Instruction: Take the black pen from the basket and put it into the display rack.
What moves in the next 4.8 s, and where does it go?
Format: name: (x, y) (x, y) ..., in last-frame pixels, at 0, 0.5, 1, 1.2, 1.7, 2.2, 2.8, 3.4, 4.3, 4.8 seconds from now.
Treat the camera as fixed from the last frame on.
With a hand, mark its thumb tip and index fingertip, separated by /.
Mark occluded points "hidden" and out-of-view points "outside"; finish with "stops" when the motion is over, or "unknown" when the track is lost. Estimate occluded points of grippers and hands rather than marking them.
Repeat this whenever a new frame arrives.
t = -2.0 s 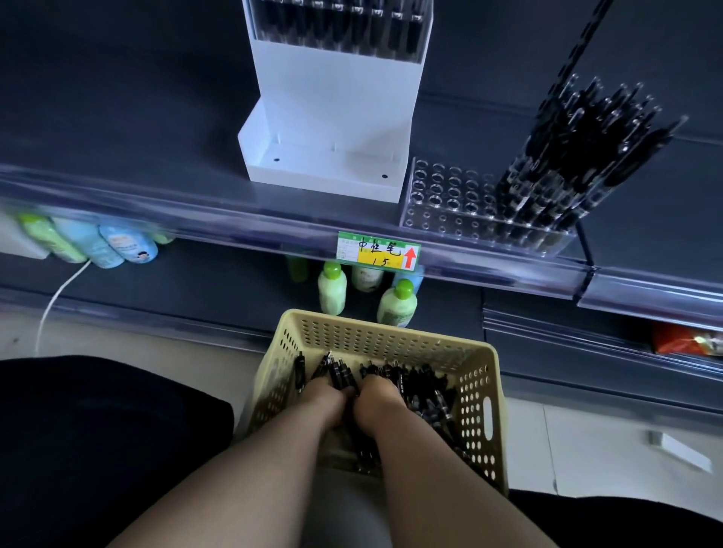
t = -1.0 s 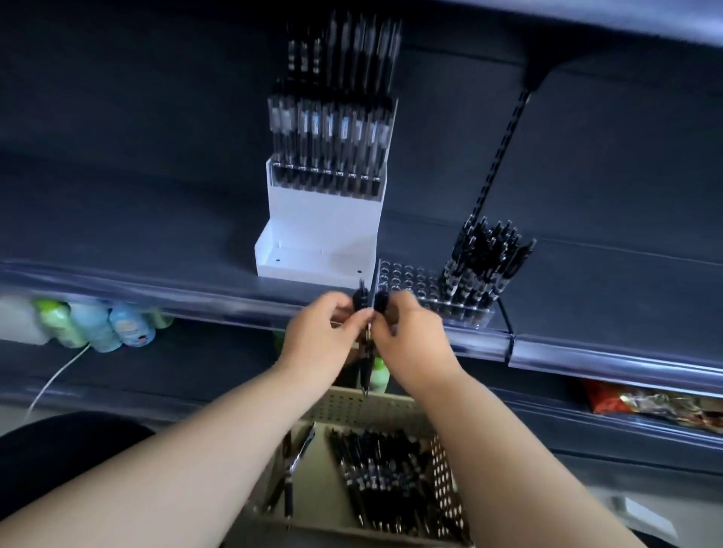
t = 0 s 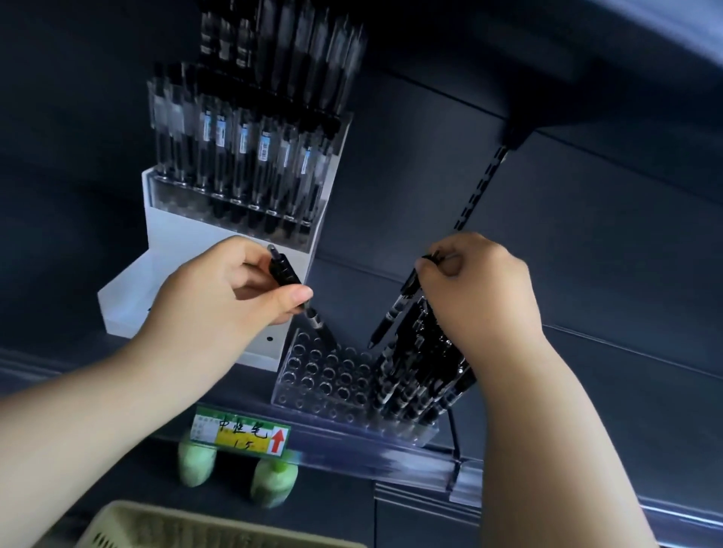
black pen: (300, 296) (306, 314) (342, 304) (369, 308) (386, 327) hidden hidden hidden hidden hidden
black pen: (400, 303) (385, 318) (382, 323) (385, 320) (395, 310) hidden hidden hidden hidden hidden
black pen: hidden hidden hidden hidden hidden hidden hidden outside outside (172, 544)
black pen: hidden hidden hidden hidden hidden hidden hidden outside outside (237, 543)
left hand: (314, 293)/(291, 275) (318, 310)/(306, 284) (357, 297)/(336, 282) (387, 303)/(367, 289) (397, 338)/(386, 333) (343, 351)/(350, 327) outside/(201, 529) outside outside (223, 490)/(226, 455)
right hand: (425, 257)/(423, 253) (401, 273)/(401, 268) (406, 280)/(394, 282) (404, 272)/(397, 272) (418, 276)/(410, 269) (381, 293)/(371, 278) outside outside outside (252, 483)/(267, 482)

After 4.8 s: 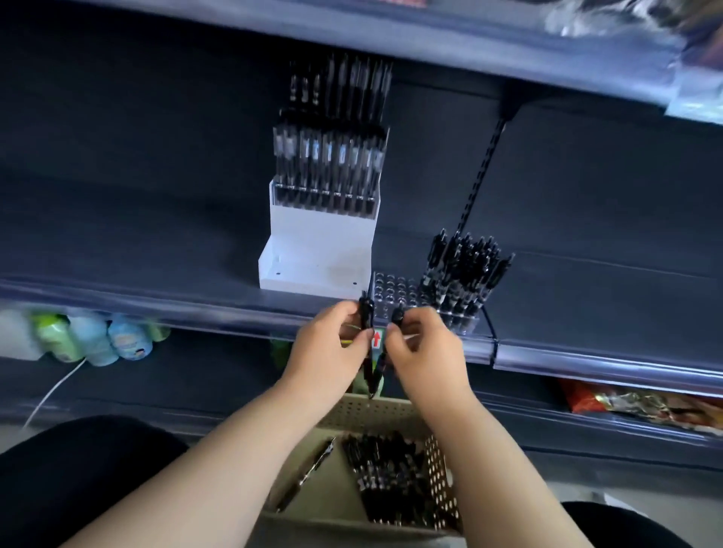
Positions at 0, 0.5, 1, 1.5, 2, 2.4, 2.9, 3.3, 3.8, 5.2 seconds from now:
black pen: (366, 333) (406, 224) (408, 243) (419, 251) (440, 275) (439, 278) hidden hidden hidden hidden
black pen: (385, 348) (449, 240) (440, 255) (442, 266) hidden hidden hidden hidden hidden hidden
left hand: (371, 330)/(370, 314) (411, 228)/(418, 206) (412, 247)/(417, 229) (425, 254)/(432, 234) (438, 283)/(439, 265) (441, 279)/(433, 274) (419, 288)/(420, 276) (397, 295)/(403, 280) (396, 295)/(400, 279) (320, 440)/(316, 446)
right hand: (386, 324)/(395, 319) (453, 213)/(456, 206) (442, 239)/(442, 227) (449, 249)/(441, 244) (463, 234)/(453, 224) (474, 239)/(464, 230) (524, 252)/(511, 242) (523, 270)/(513, 247) (515, 275)/(502, 249) (360, 468)/(354, 463)

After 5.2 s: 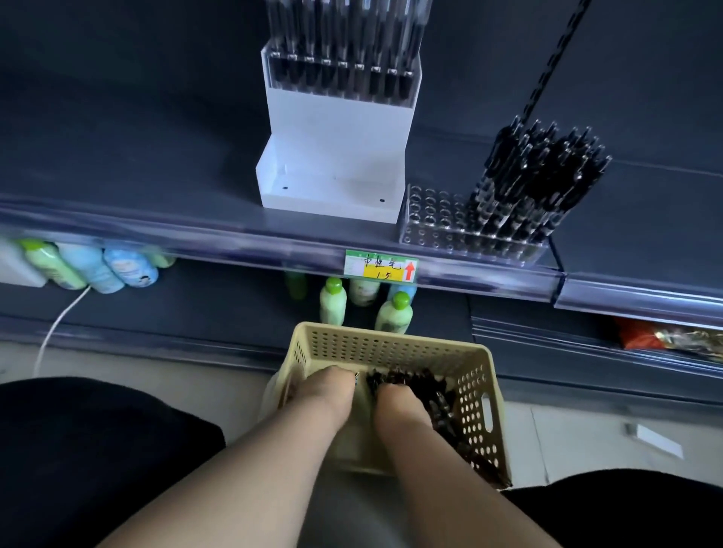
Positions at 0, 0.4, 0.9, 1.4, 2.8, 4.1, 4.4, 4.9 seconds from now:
black pen: hidden (350, 390) (365, 346) (400, 229) (432, 130) (472, 158) (480, 163) (481, 162)
black pen: hidden (364, 392) (390, 349) (443, 250) (494, 136) (493, 149) hidden hidden
left hand: (343, 377)/(339, 381) (333, 380)/(331, 397) (364, 361)/(360, 357) (407, 247)/(399, 231) (445, 116)/(436, 82) (476, 165)/(472, 150) (484, 171)/(481, 163) (477, 176)/(468, 145)
right hand: (388, 406)/(381, 399) (385, 401)/(377, 399) (375, 350)/(391, 343) (446, 247)/(452, 214) (517, 102)/(506, 77) (536, 97)/(507, 91) (537, 101)/(509, 95) (551, 116)/(522, 110)

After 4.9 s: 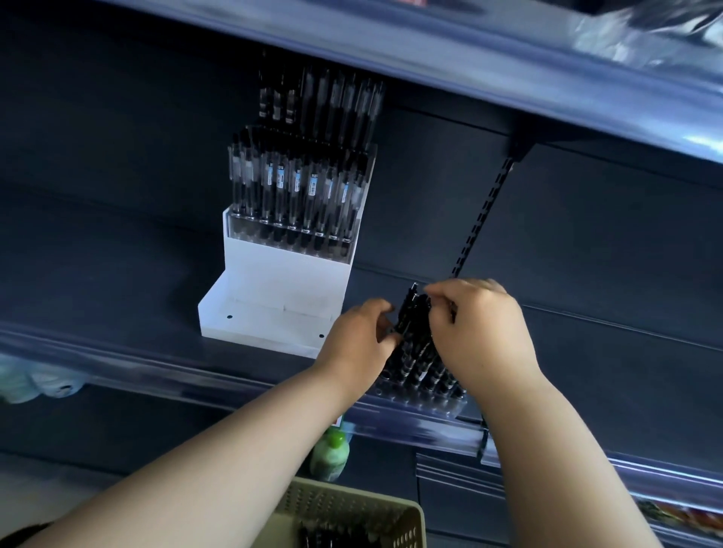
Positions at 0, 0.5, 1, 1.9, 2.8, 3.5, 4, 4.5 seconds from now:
black pen: hidden hidden hidden outside (312, 439) (363, 288) (373, 294) (362, 295)
black pen: hidden hidden hidden outside (342, 458) (417, 302) (413, 302) (410, 304)
left hand: (398, 331)/(393, 302) (346, 393)/(359, 363) (287, 544)/outside outside (327, 415)/(325, 403) (370, 291)/(373, 277) (382, 303)/(383, 287) (371, 303)/(374, 281)
right hand: (444, 302)/(425, 291) (422, 394)/(411, 370) outside outside (354, 416)/(366, 384) (420, 284)/(423, 275) (413, 287)/(419, 282) (409, 290)/(415, 284)

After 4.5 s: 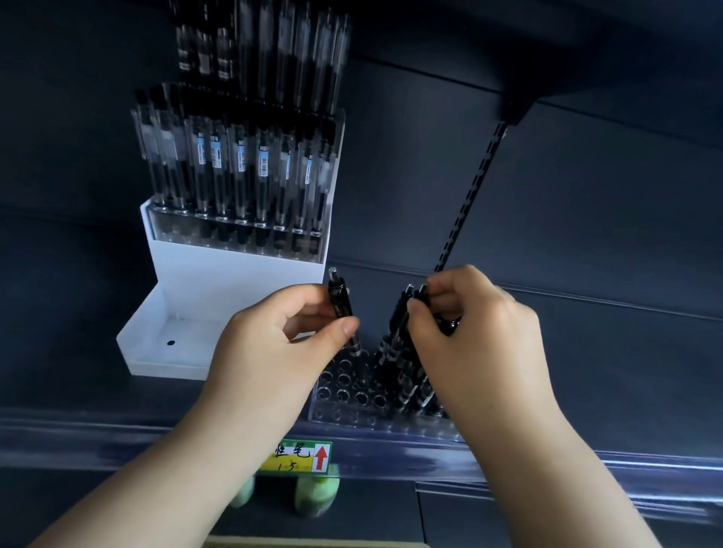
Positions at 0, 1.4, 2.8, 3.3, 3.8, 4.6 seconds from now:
black pen: (343, 312) (379, 338) hidden hidden hidden hidden
black pen: (413, 322) (406, 347) hidden hidden hidden hidden
left hand: (357, 322)/(359, 292) (393, 343)/(391, 320) (380, 398)/(372, 363) outside outside outside/(313, 543)
right hand: (407, 299)/(414, 290) (422, 323)/(409, 305) (440, 376)/(420, 356) outside outside outside/(358, 538)

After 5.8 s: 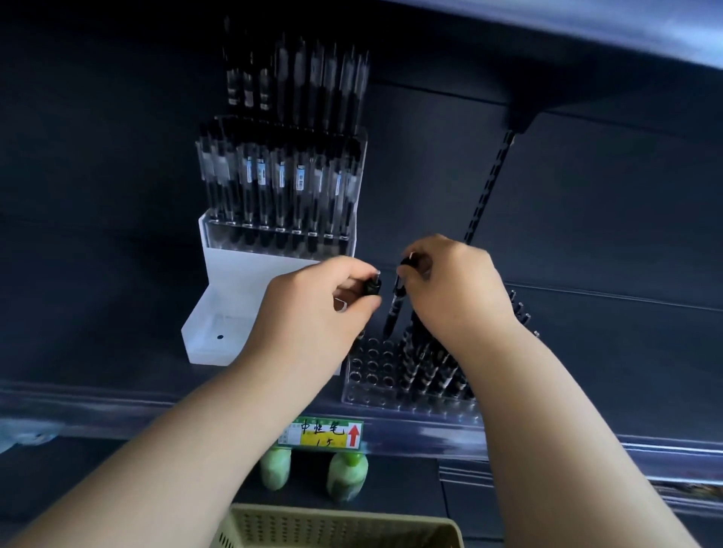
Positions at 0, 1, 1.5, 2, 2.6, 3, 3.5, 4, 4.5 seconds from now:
black pen: (368, 296) (376, 302) (404, 310) (406, 313) (402, 315) hidden hidden hidden hidden
black pen: (399, 296) (397, 316) (410, 313) stops
left hand: (377, 296)/(383, 269) (383, 288)/(386, 260) (410, 307)/(409, 283) (409, 300)/(404, 277) (392, 310)/(382, 301) (356, 375)/(363, 344) outside outside outside
right hand: (401, 264)/(402, 254) (424, 279)/(403, 276) (456, 272)/(430, 264) (460, 273)/(435, 268) (455, 282)/(429, 273) (417, 343)/(395, 329) outside outside outside

